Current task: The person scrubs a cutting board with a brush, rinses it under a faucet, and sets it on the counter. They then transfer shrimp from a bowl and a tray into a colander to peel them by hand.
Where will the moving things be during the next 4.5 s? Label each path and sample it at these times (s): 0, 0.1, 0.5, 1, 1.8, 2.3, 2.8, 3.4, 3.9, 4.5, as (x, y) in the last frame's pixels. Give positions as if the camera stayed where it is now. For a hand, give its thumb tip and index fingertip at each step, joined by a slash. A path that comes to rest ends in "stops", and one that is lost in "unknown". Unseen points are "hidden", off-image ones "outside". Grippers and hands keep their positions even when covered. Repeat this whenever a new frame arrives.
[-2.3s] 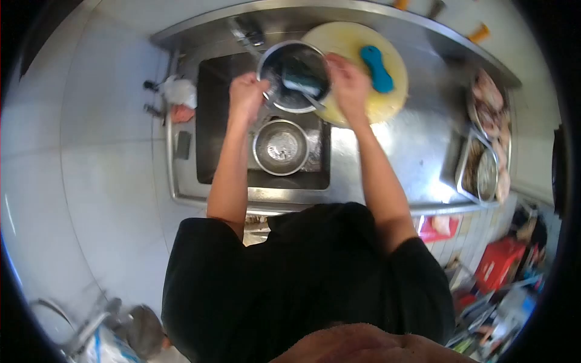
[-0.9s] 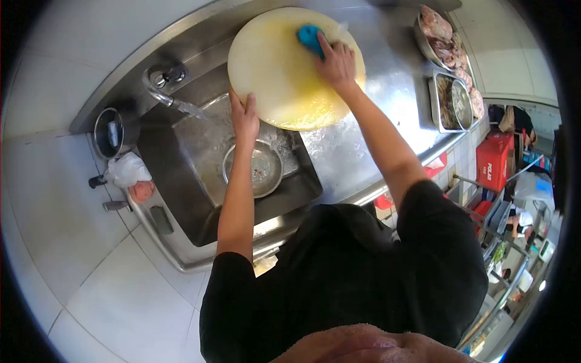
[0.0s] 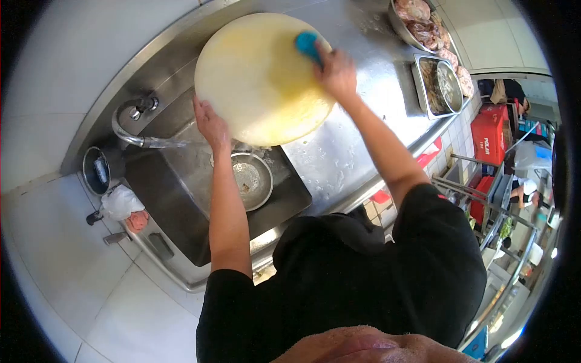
blue scrub brush: (313, 50) (274, 22) (314, 41) (318, 37) (265, 108) (252, 113) (270, 89) (216, 75) (244, 50) (219, 77)
left hand: (204, 101)/(194, 94) (207, 100)/(199, 93) (206, 100)/(197, 92) (212, 98)/(206, 89) (212, 100)/(203, 91) (210, 102)/(203, 95) (151, 154)/(144, 143) (211, 93)/(211, 89) (206, 94)/(204, 89) (202, 93)/(198, 83)
right hand: (317, 66)/(318, 42) (276, 43)/(279, 25) (313, 52)/(313, 32) (317, 47)/(319, 27) (269, 122)/(262, 96) (255, 125)/(249, 98) (276, 81)/(259, 84) (219, 62)/(212, 72) (247, 58)/(250, 35) (222, 87)/(219, 66)

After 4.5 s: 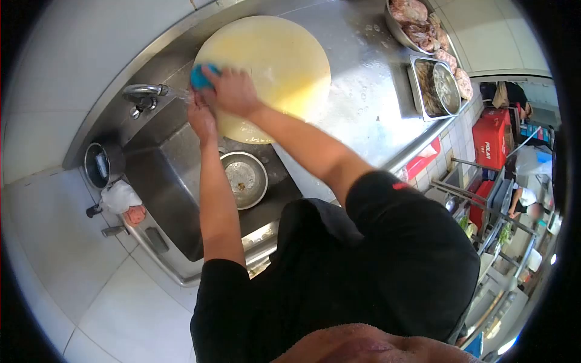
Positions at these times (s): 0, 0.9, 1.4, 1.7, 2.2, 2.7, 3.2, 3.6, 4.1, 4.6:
blue scrub brush: (211, 79) (271, 26) (286, 27) (280, 106) (257, 101) (197, 93) (182, 105) (183, 102) (203, 91) outside
left hand: (197, 94)/(194, 84) (199, 91)/(193, 83) (199, 89)/(197, 81) (197, 90)/(194, 85) (195, 90)/(196, 85) (184, 98)/(194, 93) (187, 133)/(181, 120) (191, 122)/(189, 113) (179, 127)/(179, 123) (212, 173)/(204, 168)
right hand: (215, 88)/(213, 68) (267, 36)/(269, 22) (278, 37)/(281, 22) (279, 120)/(273, 98) (260, 112)/(248, 92) (204, 100)/(194, 81) (186, 100)/(170, 103) (176, 96)/(171, 100) (192, 83)/(189, 85) unknown

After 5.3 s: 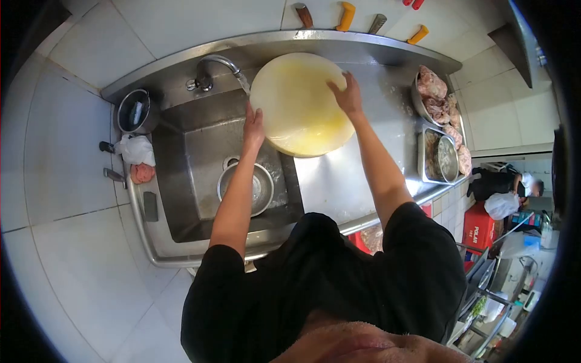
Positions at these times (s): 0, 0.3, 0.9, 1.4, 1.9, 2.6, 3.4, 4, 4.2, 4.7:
round yellowish cutting board: (302, 103) (315, 106) (331, 125) (331, 125) (327, 132) stops
curved metal faucet spout: (219, 59) (219, 59) (221, 52) (219, 38) stops
round steel colander: (447, 159) (447, 159) (447, 159) (447, 159) (447, 159) (444, 156) (414, 189) (395, 187) (396, 172) (339, 104)
pile of peeled shrimp: (445, 160) (445, 160) (445, 160) (445, 160) (445, 160) (441, 154) (405, 187) (389, 184) (390, 172) (340, 110)
left hand: (259, 112)/(249, 106) (273, 123)/(263, 113) (233, 59)/(232, 61) (266, 115)/(260, 106) (290, 134)/(275, 128) (356, 143)/(351, 121) (406, 182)/(398, 178) (381, 189)/(382, 179) (381, 182)/(379, 170) (333, 129)/(327, 119)
right hand: (328, 83)/(343, 71) (269, 101)/(280, 81) (312, 127)/(320, 106) (349, 144)/(375, 129) (370, 139)/(367, 132) (442, 173)/(440, 171) (419, 211)/(417, 204) (435, 177)/(430, 177) (436, 178)/(432, 177) (437, 181)/(436, 180)

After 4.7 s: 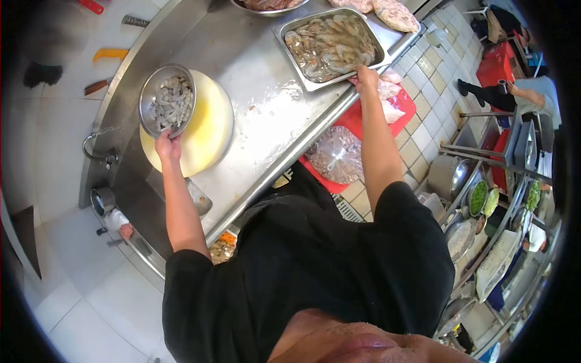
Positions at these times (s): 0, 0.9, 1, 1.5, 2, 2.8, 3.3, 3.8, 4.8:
round steel colander: (167, 101) (169, 108) (164, 118) (134, 143) (127, 142) (121, 143) (125, 141) (122, 143) (125, 177)
rectangular steel tray of shrimp: (330, 47) (314, 60) (309, 62) (300, 69) (297, 72) (263, 88) (228, 97) (210, 93) (199, 99)
pile of peeled shrimp: (173, 103) (176, 108) (170, 118) (139, 144) (159, 138) stops
left hand: (169, 128)/(167, 121) (177, 133)/(177, 127) (172, 143)/(172, 139) (139, 171)/(125, 167) (133, 168)/(114, 165) (129, 169)/(109, 166) (129, 167)/(110, 163) (133, 172)/(111, 169) (143, 201)/(137, 202)
right hand: (355, 67)/(356, 66) (337, 82)/(334, 83) (332, 86)/(329, 87) (326, 91)/(324, 90) (326, 96)/(325, 93) (312, 93)/(308, 91) (273, 83)/(269, 82) (224, 58)/(227, 59) (343, 45)/(366, 38)

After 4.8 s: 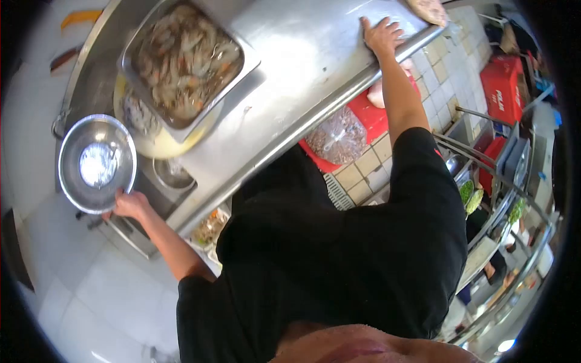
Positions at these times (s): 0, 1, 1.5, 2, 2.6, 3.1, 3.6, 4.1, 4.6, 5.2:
round steel colander: (97, 163) (131, 213) (146, 216) (132, 207) (108, 192) (141, 192) (170, 192) (241, 152) (310, 58) (298, 68)
left hand: (119, 188)/(113, 189) (152, 232)/(143, 230) (163, 235)/(160, 231) (150, 226)/(143, 224) (107, 216)/(97, 213) (91, 189)/(66, 196) (180, 221)/(176, 216) (230, 179)/(226, 164) (176, 223)/(177, 223) (155, 259)/(156, 250)
right hand: (364, 21)/(390, 19) (231, 149)/(234, 138) (203, 195)/(200, 189) (279, 6)/outside (254, 42)/(244, 23) (270, 84)/(267, 61) (300, 42)/(314, 22) (270, 129)/(271, 115) (336, 75)/(331, 74) (303, 100)/(311, 96)

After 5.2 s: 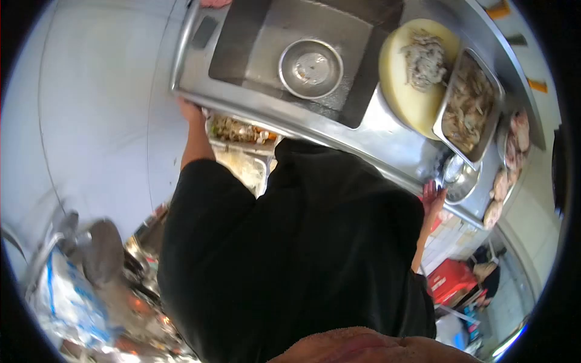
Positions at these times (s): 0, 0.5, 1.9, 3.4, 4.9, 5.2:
rectangular steel tray of shrimp: (469, 106) (469, 106) (469, 106) (478, 112) (488, 124) (488, 124)
single unpeeled shrimp: hidden hidden hidden hidden (474, 178) (447, 175)
left hand: (177, 97)/(185, 91) (263, 46)/(267, 48) outside (393, 71)/(395, 62) (475, 181)/(478, 179) (447, 170)/(448, 166)
right hand: (446, 188)/(438, 184) (445, 193)/(433, 180) (424, 180)/(418, 174) (474, 151)/(474, 148) (470, 178)/(474, 171) (446, 181)/(447, 175)

